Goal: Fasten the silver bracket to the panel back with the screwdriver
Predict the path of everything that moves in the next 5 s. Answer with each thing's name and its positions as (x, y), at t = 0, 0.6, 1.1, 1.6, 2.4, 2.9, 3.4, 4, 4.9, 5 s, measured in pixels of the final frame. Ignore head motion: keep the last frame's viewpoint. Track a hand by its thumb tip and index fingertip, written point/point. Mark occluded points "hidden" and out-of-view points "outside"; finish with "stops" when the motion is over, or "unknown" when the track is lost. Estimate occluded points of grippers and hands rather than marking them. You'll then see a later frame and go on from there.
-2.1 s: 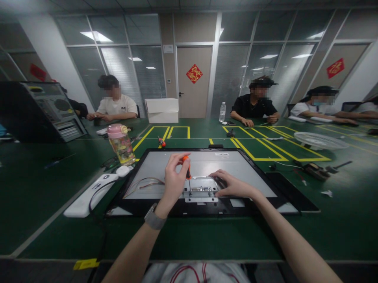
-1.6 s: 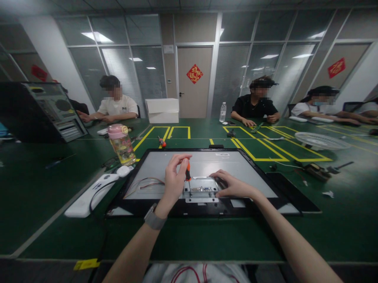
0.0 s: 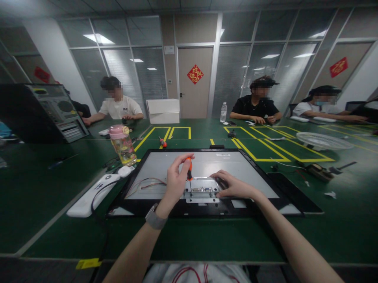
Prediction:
orange and black screwdriver: (190, 175) (191, 174) (191, 176) (191, 176) (197, 173) (200, 174) (210, 176) stops
left hand: (188, 160)/(193, 156) (188, 160)/(193, 155) (193, 164)/(196, 157) (193, 164)/(196, 158) (196, 163)/(188, 159) (199, 165)/(191, 161) (210, 170)/(213, 165) (213, 163)/(217, 161) (206, 164)/(210, 160) (210, 162)/(215, 159)

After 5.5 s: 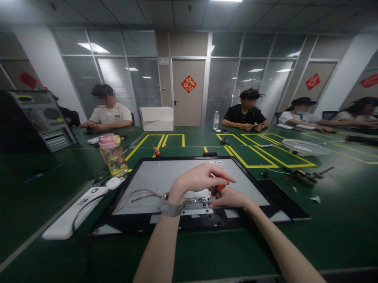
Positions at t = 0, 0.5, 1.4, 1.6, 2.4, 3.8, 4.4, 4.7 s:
orange and black screwdriver: (216, 191) (215, 185) (213, 187) (215, 188) (207, 181) (206, 184) stops
left hand: (228, 183)/(238, 184) (226, 179)/(227, 178) (224, 185)/(226, 183) (220, 188)/(230, 185) (212, 174)/(217, 169) (212, 171)/(220, 165) (211, 170)/(214, 168) (211, 178)/(220, 181)
right hand: (211, 207)/(207, 193) (211, 208)/(203, 189) (210, 208)/(203, 188) (211, 207)/(204, 193) (210, 208)/(205, 189) stops

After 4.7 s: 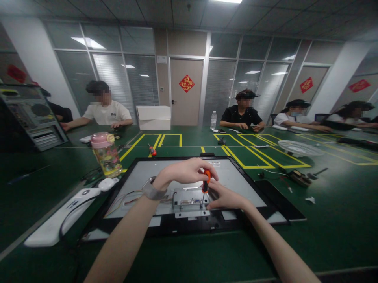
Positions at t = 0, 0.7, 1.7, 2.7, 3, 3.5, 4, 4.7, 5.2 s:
left hand: (208, 180)/(217, 183) (222, 176)/(228, 178) (206, 177)/(216, 175) (217, 176)/(213, 175) (212, 176)/(222, 176) (218, 180)/(221, 182) (212, 171)/(209, 173) (214, 172)/(208, 179) (203, 170)/(197, 178)

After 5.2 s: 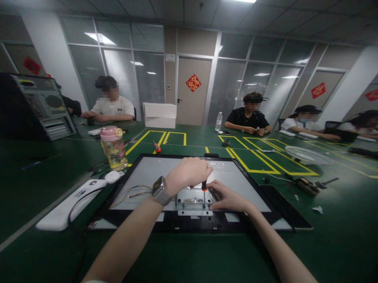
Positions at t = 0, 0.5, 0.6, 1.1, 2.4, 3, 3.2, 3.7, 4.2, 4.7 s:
orange and black screwdriver: (204, 186) (209, 189) (211, 188) (206, 191) (202, 189) (201, 186) (200, 188) (177, 181) (180, 183) (181, 186)
left hand: (209, 170)/(202, 178) (217, 172)/(213, 174) (219, 173)/(215, 172) (209, 179)/(214, 173) (205, 178)/(209, 172) (200, 178)/(205, 162) (200, 181)/(196, 162) (181, 177)/(175, 168) (185, 179)/(179, 170) (185, 179)/(179, 170)

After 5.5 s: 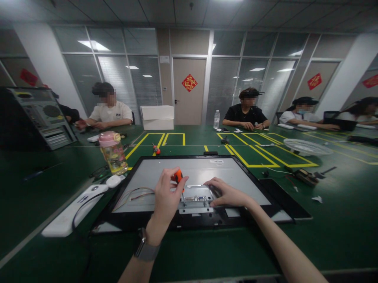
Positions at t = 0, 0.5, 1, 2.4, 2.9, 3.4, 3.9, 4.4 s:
left hand: (185, 179)/(180, 170) (181, 176)/(179, 171) (180, 173)/(179, 164) (177, 174)/(182, 167) (180, 174)/(183, 168) stops

